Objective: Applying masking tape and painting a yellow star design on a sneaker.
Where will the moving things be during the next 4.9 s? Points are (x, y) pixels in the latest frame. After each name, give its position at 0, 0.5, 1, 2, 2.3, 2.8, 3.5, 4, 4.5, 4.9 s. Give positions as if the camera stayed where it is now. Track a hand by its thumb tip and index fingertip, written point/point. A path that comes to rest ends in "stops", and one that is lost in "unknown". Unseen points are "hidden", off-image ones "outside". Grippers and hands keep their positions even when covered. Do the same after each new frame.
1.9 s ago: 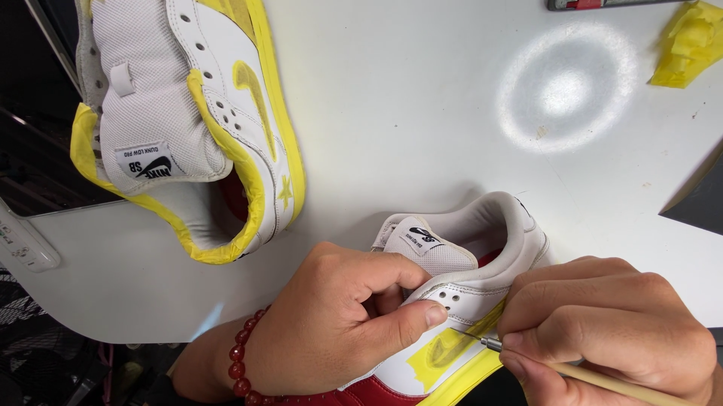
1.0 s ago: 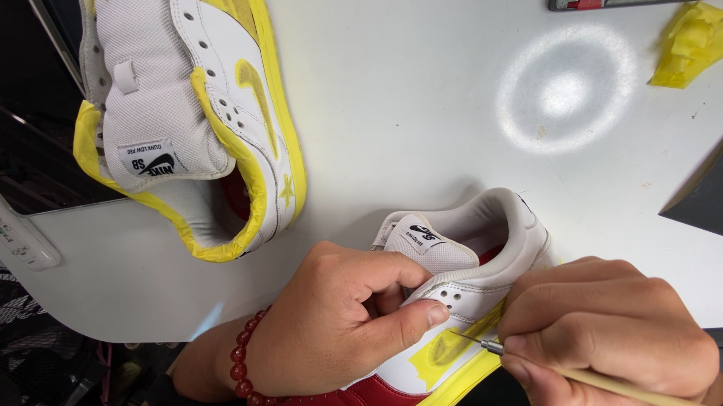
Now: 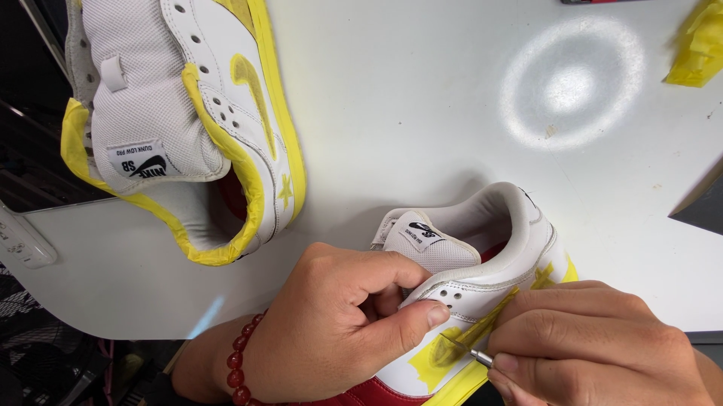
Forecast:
craft knife with wooden handle: (520, 374) (524, 378) (536, 356) (538, 375) (527, 374) (520, 371) (523, 371) (527, 361) (534, 372) (536, 368)
left hand: (436, 313)/(424, 301) (435, 314)/(424, 304) (435, 315)/(422, 301) (437, 324)/(416, 308) (440, 325)/(422, 309) (438, 348)/(425, 301) (431, 335)/(430, 293) (429, 329)/(432, 291) (431, 326)/(428, 284) (432, 325)/(434, 287)
right hand: (478, 373)/(518, 367) (482, 373)/(522, 370) (465, 373)/(491, 354) (454, 339)/(517, 369) (443, 348)/(508, 373) (441, 339)/(497, 359) (447, 337)/(496, 352) (460, 337)/(499, 349) (458, 341)/(498, 348) (468, 339)/(503, 349)

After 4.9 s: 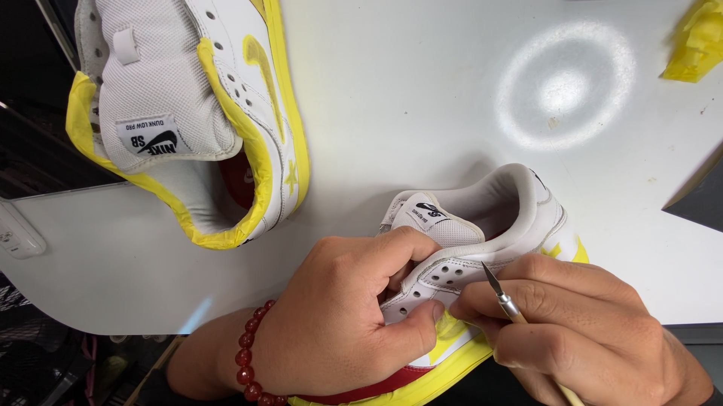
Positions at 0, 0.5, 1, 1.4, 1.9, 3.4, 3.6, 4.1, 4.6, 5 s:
white sneaker with red toe: (461, 279) (460, 278) (462, 281) (461, 276) (467, 280) (461, 312) (478, 317) (449, 295) (445, 298) (432, 262)
craft knife with wooden handle: (539, 350) (538, 347) (566, 332) (618, 317) (638, 309) outside outside outside outside outside
left hand: (435, 312)/(436, 275) (432, 313)/(433, 276) (439, 317)/(438, 277) (437, 311)/(439, 253) (437, 307)/(444, 254) (569, 215)/(586, 149) (490, 248)/(492, 209) (404, 266)/(412, 231) (425, 289)/(409, 257) (384, 264)/(381, 243)
right hand: (471, 325)/(507, 333) (468, 326)/(500, 332) (487, 313)/(527, 323) (538, 298)/(571, 283) (549, 286)/(580, 275) outside outside outside outside/(538, 381) (500, 364)/(517, 367)

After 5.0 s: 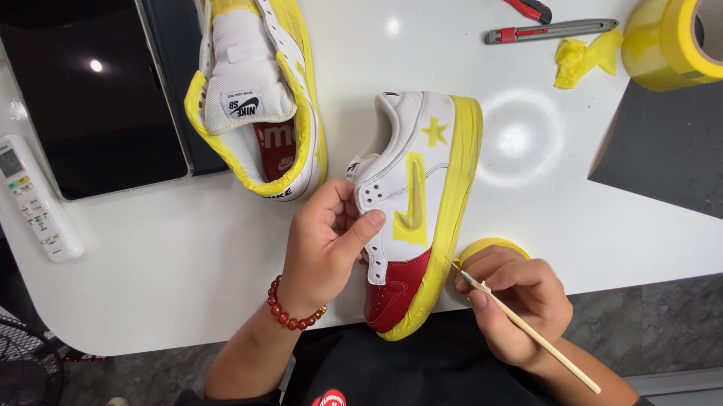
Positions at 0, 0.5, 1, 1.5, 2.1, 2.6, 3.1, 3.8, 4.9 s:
craft knife with wooden handle: (525, 327) (522, 294) (520, 281) (521, 283) (477, 312) (457, 315) (458, 316) (458, 317) (482, 322)
left hand: (380, 215)/(376, 205) (375, 229)/(362, 222) (379, 239)/(361, 229) (378, 244)/(360, 229) (391, 258)/(376, 245) (391, 260)/(373, 248) (394, 261)/(374, 248) (393, 263)/(373, 251) (382, 263)/(380, 245)
right hand: (479, 287)/(492, 283) (475, 274)/(481, 277) (481, 272)/(487, 277) (481, 276)/(486, 279) (449, 302)/(470, 295) (436, 299)/(455, 305) (436, 296)/(457, 304) (437, 297)/(458, 306) (451, 301)/(469, 299)

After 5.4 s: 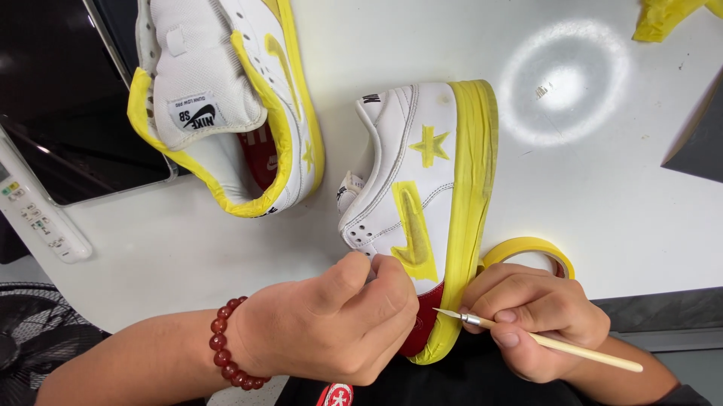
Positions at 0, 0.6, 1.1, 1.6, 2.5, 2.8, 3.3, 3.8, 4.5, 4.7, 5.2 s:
white sneaker with red toe: (421, 220) (426, 216) (436, 214) (420, 211) (419, 213) (420, 213) (417, 215) (422, 216) (425, 209) (421, 213) (417, 214)
craft knife with wooden handle: (538, 339) (544, 330) (549, 323) (487, 329) (492, 322) (493, 318) (557, 312) (652, 304) outside outside (674, 50)
small yellow tape scrap: hidden hidden hidden (398, 261) (393, 274) (387, 274) (370, 271) (513, 264) outside outside hidden
left hand: (382, 292)/(367, 286) (396, 284)/(385, 277) (400, 293)/(394, 282) (395, 289)/(378, 272) (375, 302)/(368, 280) (378, 290)/(365, 278) (362, 264)/(343, 259) (431, 296)/(422, 293) (405, 278)/(407, 259) (406, 275)/(406, 257) (410, 279)/(388, 255)
right hand: (500, 323)/(513, 319) (505, 322)/(513, 311) (524, 345)/(516, 289) (429, 297)/(432, 287) (438, 291)/(439, 282) (438, 293)/(440, 282) (472, 300)/(500, 283) (550, 282)/(584, 274) outside outside (647, 23)/(651, 17)

